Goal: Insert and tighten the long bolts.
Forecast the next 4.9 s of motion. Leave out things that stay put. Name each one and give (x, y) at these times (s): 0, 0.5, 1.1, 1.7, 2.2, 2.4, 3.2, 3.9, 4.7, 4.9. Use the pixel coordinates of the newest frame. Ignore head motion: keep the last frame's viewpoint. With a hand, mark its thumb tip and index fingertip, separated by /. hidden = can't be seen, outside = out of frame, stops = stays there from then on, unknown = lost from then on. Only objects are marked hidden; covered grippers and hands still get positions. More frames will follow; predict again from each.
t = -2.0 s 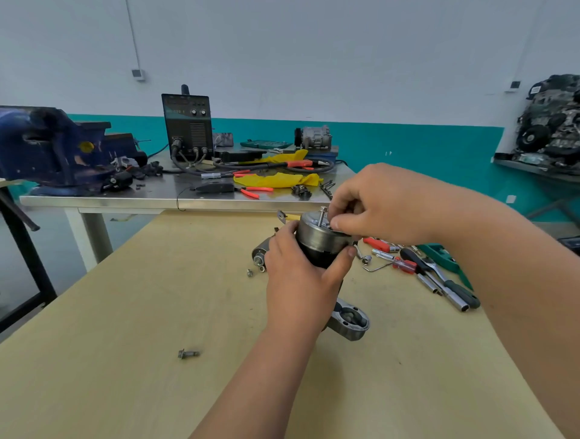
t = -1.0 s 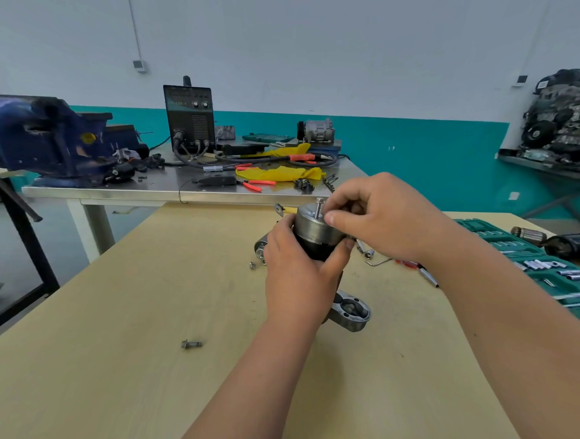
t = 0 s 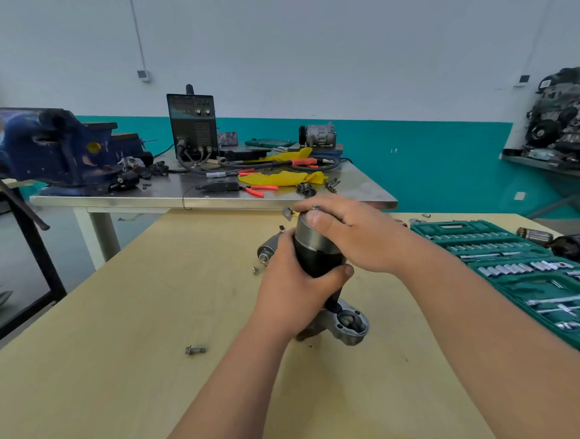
starter motor: (321, 270) (314, 270) (328, 273) (322, 282) (316, 279) (317, 279) (306, 281) (283, 295) stops
slim chrome deep socket: (436, 281) (436, 281) (436, 281) (436, 281) (436, 281) (436, 281) (436, 281) (428, 281) (419, 281) (404, 269)
left hand: (354, 268)/(319, 238) (345, 266)/(311, 242) (366, 262)/(344, 227) (380, 281)/(360, 227) (357, 268)/(352, 231) (359, 261)/(354, 233) (381, 295)/(355, 242) (353, 321)/(341, 264) (356, 323)/(342, 267) (364, 319)/(344, 266)
right hand: (304, 212)/(288, 205) (292, 212)/(279, 214) (325, 210)/(329, 214) (349, 233)/(348, 216) (351, 250)/(346, 217) (358, 241)/(351, 230) (358, 264)/(348, 268) (404, 266)/(398, 265) (425, 280)/(428, 279) (403, 273)/(398, 267)

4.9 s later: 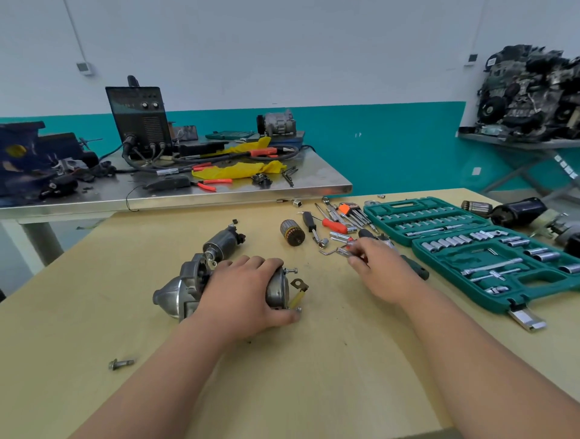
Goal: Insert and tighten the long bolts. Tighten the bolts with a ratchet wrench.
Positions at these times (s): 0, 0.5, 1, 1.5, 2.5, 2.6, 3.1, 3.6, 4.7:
starter motor: (225, 290) (231, 271) stops
ratchet wrench with dark green grip: (415, 267) (415, 267) (415, 267) (415, 267) (415, 267) (415, 267) (415, 267) (415, 267) (385, 255)
black-handled socket driver: (367, 235) (370, 239) (373, 244) (371, 226) (412, 221) (414, 220) (395, 222) (382, 224) (321, 252)
slim chrome deep socket: (345, 253) (297, 249) (305, 260) (325, 264) (361, 272) (364, 272) (359, 277) (354, 260) (305, 271)
thick chrome deep socket: hidden hidden hidden (365, 284) (335, 258) stops
left hand: (302, 308)/(284, 255) (306, 248)/(306, 257) (310, 256)/(312, 269) (378, 266)/(377, 291) (369, 274)/(372, 281) (369, 274)/(375, 281) (367, 273)/(365, 285) (356, 257)/(358, 268) (300, 267)/(302, 281)
right hand: (346, 256)/(342, 251) (369, 244)/(377, 238) (388, 263)/(392, 257) (366, 231)/(358, 248) (406, 202)/(391, 228) (407, 201)/(389, 227) (376, 209)/(373, 240) (360, 218)/(346, 240) (366, 245)/(361, 218)

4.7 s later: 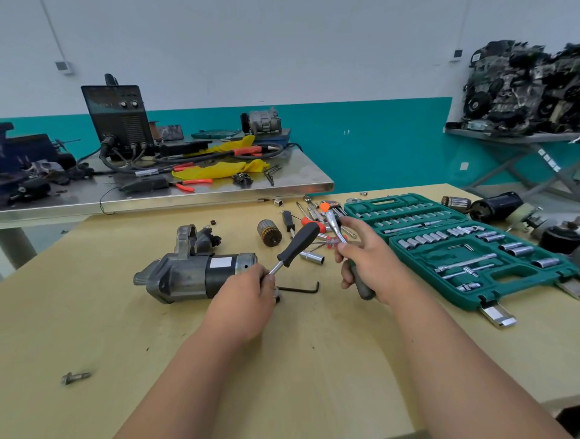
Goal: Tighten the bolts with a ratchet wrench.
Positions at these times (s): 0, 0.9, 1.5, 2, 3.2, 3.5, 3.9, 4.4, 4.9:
starter motor: (201, 274) (201, 274) (201, 274) (201, 271) (160, 275) (159, 272) (161, 279) (171, 283) (172, 282)
long through bolt: (263, 276) (263, 276) (263, 276) (263, 276) (211, 286) (207, 279) stops
ratchet wrench with dark green grip: (350, 256) (365, 265) (337, 265) (343, 219) (356, 227) (366, 225) (272, 229) (264, 234) (340, 223)
black-handled socket driver: (289, 253) (289, 257) (261, 249) (280, 265) (311, 281) (313, 267) (207, 253) (201, 247) (291, 252)
slim chrome deep socket: (269, 274) (264, 272) hidden hidden (233, 286) (239, 254) (142, 219) (138, 211) (237, 235)
left hand: (269, 269)/(272, 284) (264, 271)/(261, 288) (230, 262)/(225, 287) (248, 255)/(247, 253) (216, 289)/(215, 243) (209, 273)/(211, 236) (127, 250)/(138, 259) (132, 255)/(141, 262) (195, 307)/(191, 246)
right hand: (338, 245)/(333, 217) (346, 255)/(327, 225) (327, 255)/(305, 223) (302, 242)/(292, 257) (331, 244)/(327, 272) (338, 239)/(327, 263) (249, 231)/(222, 240) (243, 231)/(214, 245) (317, 225)/(304, 245)

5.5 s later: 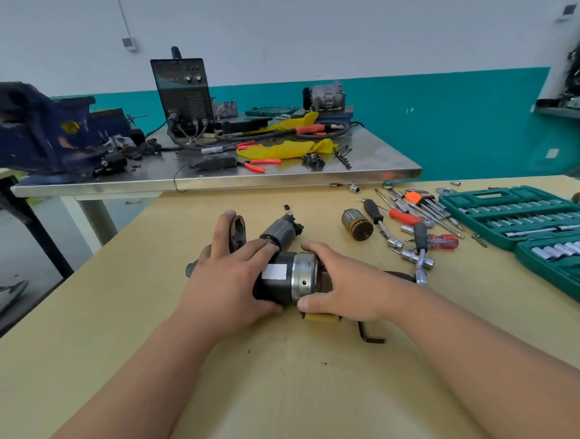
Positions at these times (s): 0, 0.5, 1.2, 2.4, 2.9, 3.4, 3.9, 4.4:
starter motor: (261, 276) (258, 268) (262, 277) (266, 278) (267, 282) (265, 281) (273, 279) (273, 277)
ratchet wrench with dark green grip: (420, 249) (420, 249) (420, 249) (504, 227) (514, 233) (509, 251) (539, 244) (543, 245)
black-handled socket driver: (399, 276) (399, 276) (399, 276) (436, 288) (440, 293) (441, 299) (444, 301) (440, 293)
left hand: (280, 312)/(272, 247) (284, 301)/(267, 241) (282, 305)/(290, 244) (326, 255)/(294, 245) (325, 254)/(292, 246) (324, 255)/(305, 242) (335, 280)/(321, 243) (345, 291)/(319, 247)
right hand: (293, 306)/(295, 240) (289, 277)/(292, 234) (294, 292)/(305, 232) (472, 265)/(482, 269) (483, 272)/(491, 276) (475, 282)/(485, 288) (497, 279)/(506, 286) (482, 282)/(487, 273)

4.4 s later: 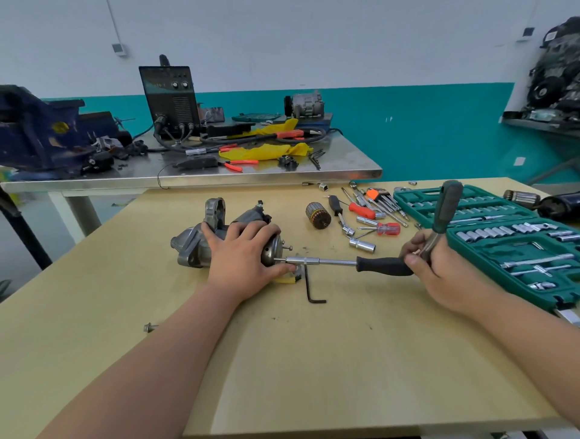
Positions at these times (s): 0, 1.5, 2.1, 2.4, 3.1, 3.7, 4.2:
ratchet wrench with dark green grip: (441, 222) (421, 229) (410, 236) (417, 225) (418, 241) (426, 238) (426, 236)
black-handled socket driver: (372, 264) (371, 275) (368, 272) (364, 270) (353, 279) (364, 289) (349, 272)
slim chrome deep socket: (296, 260) (295, 263) (298, 263) (294, 260) (268, 272) (272, 273) (279, 249)
left hand: (295, 263)/(278, 230) (297, 263)/(276, 231) (296, 266)/(283, 261) (287, 264)/(280, 256) (342, 277)/(327, 267) (367, 295)/(350, 276) (260, 267)/(236, 212)
right hand: (404, 254)/(405, 247) (403, 266)/(396, 273) (403, 254)/(392, 272) (402, 261)/(392, 264) (382, 276)/(373, 272) (401, 279)/(391, 285) (398, 270)/(387, 276)

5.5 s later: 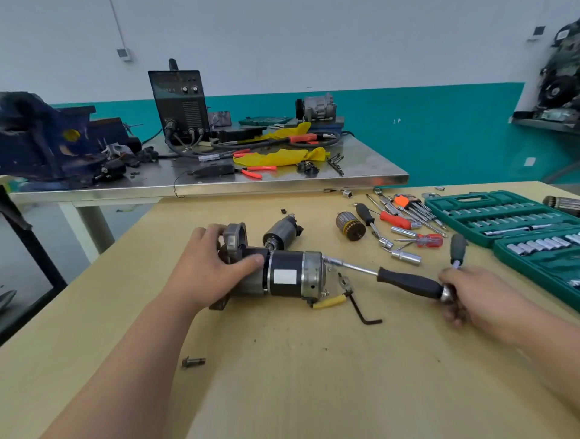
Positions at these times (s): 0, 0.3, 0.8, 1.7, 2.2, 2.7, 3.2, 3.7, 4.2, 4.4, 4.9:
starter motor: (267, 272) (268, 270) (267, 271) (275, 278) (279, 277) (279, 280) stops
ratchet wrench with dark green grip: (457, 258) (451, 272) stops
black-handled socket driver: (395, 279) (428, 293) stops
left hand: (260, 256)/(236, 236) (252, 249)/(238, 258) (248, 258)/(241, 263) (298, 271)/(293, 251) (321, 297)/(292, 262) stops
right hand: (440, 280)/(439, 290) (357, 257)/(367, 231) (286, 297)/(282, 245) (288, 283)/(291, 252) (334, 296)/(333, 284) (331, 292)/(334, 293) (331, 294)/(339, 299) (333, 294)/(338, 297) (332, 300)/(339, 296) (332, 297)/(337, 298) (335, 296)/(342, 302)

